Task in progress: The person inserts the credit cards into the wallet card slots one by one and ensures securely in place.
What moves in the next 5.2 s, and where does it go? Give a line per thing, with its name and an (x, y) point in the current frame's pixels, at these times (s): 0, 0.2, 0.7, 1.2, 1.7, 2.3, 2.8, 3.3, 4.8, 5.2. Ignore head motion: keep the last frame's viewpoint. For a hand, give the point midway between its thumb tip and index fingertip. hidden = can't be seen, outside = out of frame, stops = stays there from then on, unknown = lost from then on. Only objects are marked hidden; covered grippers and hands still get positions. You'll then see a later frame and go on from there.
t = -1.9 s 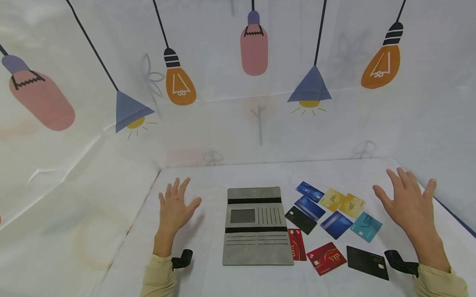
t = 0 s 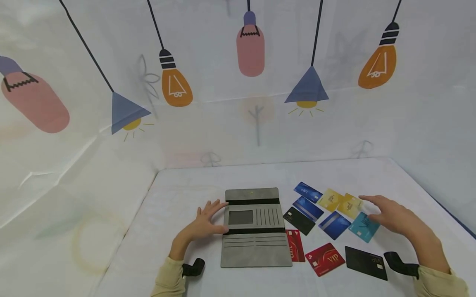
teal credit card: (364, 227) (364, 227) (364, 227) (364, 225) (370, 230) (372, 225) (373, 225) (375, 223) (358, 205) (341, 203)
right hand: (371, 211) (368, 220) (367, 227) (368, 227) (369, 230) (372, 223) (374, 222) (379, 216) (363, 198) (345, 196)

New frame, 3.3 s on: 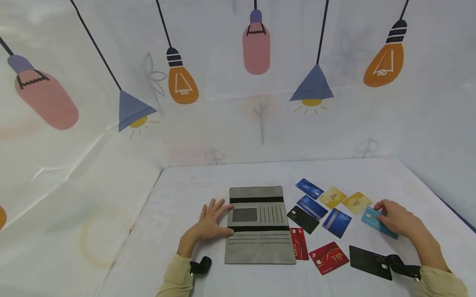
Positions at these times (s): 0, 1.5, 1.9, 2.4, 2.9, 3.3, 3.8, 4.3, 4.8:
teal credit card: (379, 223) (363, 204) (346, 202) (321, 202) (296, 203) (281, 203) (264, 209) (247, 219) (240, 228)
right hand: (383, 216) (368, 198) (349, 195) (322, 193) (297, 194) (281, 193) (261, 200) (244, 213) (233, 223)

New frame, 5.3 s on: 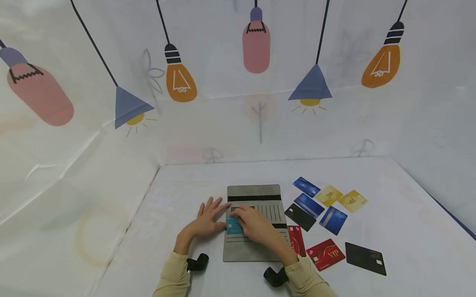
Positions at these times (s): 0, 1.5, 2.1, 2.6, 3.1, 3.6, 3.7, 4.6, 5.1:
right hand: (233, 221) (232, 232) (233, 237) (234, 237) (235, 238) (235, 239) (235, 239) (261, 205) (289, 189)

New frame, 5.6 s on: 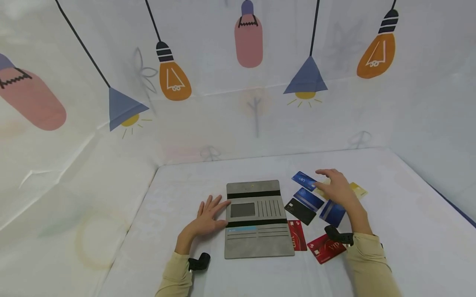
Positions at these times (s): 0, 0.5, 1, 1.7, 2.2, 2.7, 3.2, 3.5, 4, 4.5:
gold VIP card: (323, 191) (327, 189) (328, 192) (332, 196) (330, 198) (322, 194) (310, 195) (302, 195) (283, 198) (267, 207)
right hand: (319, 179) (330, 188) (332, 191) (343, 191) (344, 191) (335, 187) (321, 190) (313, 189) (294, 192) (276, 200)

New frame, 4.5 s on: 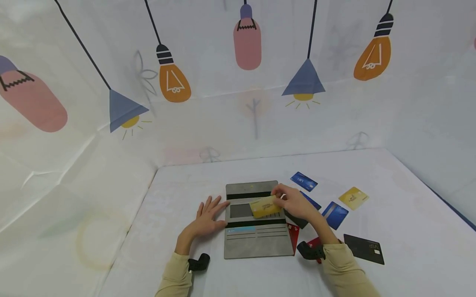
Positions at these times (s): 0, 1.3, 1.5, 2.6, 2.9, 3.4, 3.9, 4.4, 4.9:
gold VIP card: (266, 207) (241, 226) (241, 225) (241, 228) (241, 228) (241, 230) (240, 233) stops
right hand: (274, 200) (250, 223) (249, 224) (247, 228) (247, 229) (247, 231) (248, 235) stops

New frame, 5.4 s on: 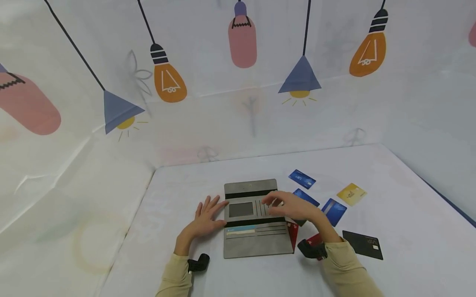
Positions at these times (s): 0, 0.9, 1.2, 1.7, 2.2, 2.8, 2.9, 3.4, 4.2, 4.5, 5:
gold VIP card: (351, 194) (351, 194) (351, 194) (351, 194) (350, 193) (345, 195) (344, 196) (339, 205) (326, 191) (316, 190) (306, 188)
blue card with silver stripe: (333, 212) (333, 212) (333, 212) (333, 212) (333, 212) (329, 213) (327, 213) (321, 218) stops
right hand: (267, 210) (337, 179) (352, 176) (354, 179) (355, 191) (351, 196) (351, 196) (349, 197) (334, 185) (324, 186) (314, 185)

